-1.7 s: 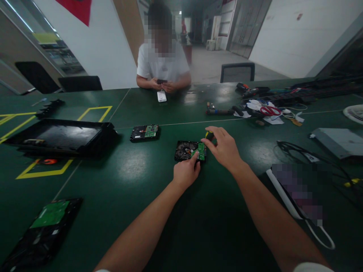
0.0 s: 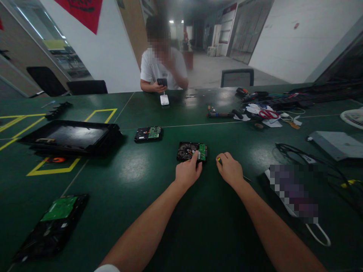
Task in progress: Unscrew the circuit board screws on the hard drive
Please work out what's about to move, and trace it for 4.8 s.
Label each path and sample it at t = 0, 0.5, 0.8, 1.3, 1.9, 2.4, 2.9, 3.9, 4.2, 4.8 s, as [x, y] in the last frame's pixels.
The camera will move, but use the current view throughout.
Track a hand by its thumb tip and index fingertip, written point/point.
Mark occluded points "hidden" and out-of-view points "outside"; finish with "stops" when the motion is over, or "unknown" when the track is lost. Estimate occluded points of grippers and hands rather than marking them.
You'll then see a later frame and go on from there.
black hard drive with green circuit board: [192, 152] [193, 153] [193, 153] [194, 156] [195, 161] [195, 160] [196, 160] [195, 160] [195, 160] [196, 164]
yellow and black screwdriver: [230, 167] [231, 167] [231, 168] [231, 167] [217, 170] [215, 171] [218, 171] [227, 165] [227, 164] [231, 161]
left hand: [201, 163]/[197, 152] [212, 161]/[200, 148] [210, 159]/[201, 149] [201, 172]/[202, 158] [198, 177]/[199, 165] [198, 175]/[199, 166] [198, 176]/[200, 166] [187, 163]/[184, 151] [188, 164]/[184, 152] [180, 154]/[180, 148]
right hand: [218, 160]/[217, 159] [218, 159]/[219, 159] [218, 159]/[218, 159] [220, 161]/[220, 160] [212, 167]/[210, 166] [211, 168]/[208, 168] [213, 168]/[208, 167] [225, 157]/[224, 151] [226, 154]/[229, 148] [234, 154]/[237, 146]

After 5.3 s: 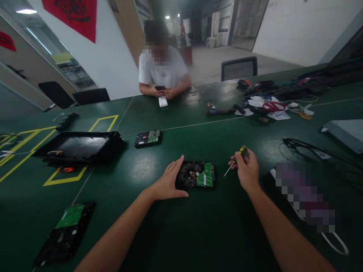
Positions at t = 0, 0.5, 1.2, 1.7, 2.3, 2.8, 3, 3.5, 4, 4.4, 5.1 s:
black hard drive with green circuit board: [196, 175] [198, 181] stops
yellow and black screwdriver: [235, 159] [226, 151] [187, 146] [172, 145] [164, 151] [166, 153] [172, 155] [176, 152] [178, 152] stops
left hand: [186, 194]/[183, 156] [193, 210]/[183, 185] [193, 146]/[195, 139] [162, 133]/[169, 132] [162, 137]/[168, 140] [160, 137]/[167, 139] [168, 139]/[173, 139] [174, 141]/[176, 136] [178, 144]/[180, 138] [179, 144]/[181, 138] [180, 146]/[182, 138]
right hand: [236, 152]/[240, 146] [226, 150]/[234, 140] [194, 154]/[196, 143] [223, 185]/[229, 172] [198, 198]/[209, 174] [190, 197]/[204, 172] [189, 204]/[203, 173] [190, 201]/[203, 173] stops

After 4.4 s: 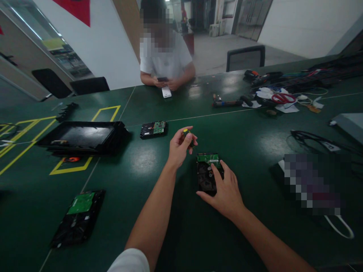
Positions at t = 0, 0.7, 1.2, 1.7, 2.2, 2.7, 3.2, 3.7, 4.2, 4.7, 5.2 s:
black hard drive with green circuit board: [210, 173] [209, 173] [209, 173] [210, 173] [209, 173] [209, 173] [209, 173] [210, 170] [208, 162] stops
yellow and black screwdriver: [191, 142] [191, 141] [195, 146] [196, 148] [193, 144] [193, 144] [195, 147] [194, 142] [194, 138] [195, 135] [193, 135]
left hand: [191, 134]/[192, 128] [193, 136]/[194, 128] [194, 133]/[200, 140] [201, 138]/[201, 139] [194, 131]/[196, 137] [195, 132]/[198, 137] [201, 136]/[205, 138] [194, 130]/[199, 134] [194, 128]/[198, 130] [195, 124]/[198, 128] [193, 123]/[196, 126]
right hand: [200, 190]/[211, 164] [200, 189]/[212, 165] [201, 189]/[212, 164] [201, 189]/[212, 164] [201, 189]/[213, 164] [201, 189]/[212, 165] [201, 189]/[213, 164] [201, 186]/[211, 161] [200, 177]/[210, 154] stops

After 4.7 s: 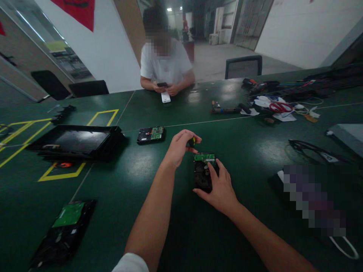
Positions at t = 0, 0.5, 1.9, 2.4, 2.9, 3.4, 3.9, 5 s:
right hand: [197, 187]/[208, 163] [196, 188]/[208, 164] [213, 172]/[216, 160] [220, 169]/[215, 162] [218, 170]/[214, 163] [218, 170]/[214, 163] [218, 166]/[216, 164] [213, 160]/[215, 157]

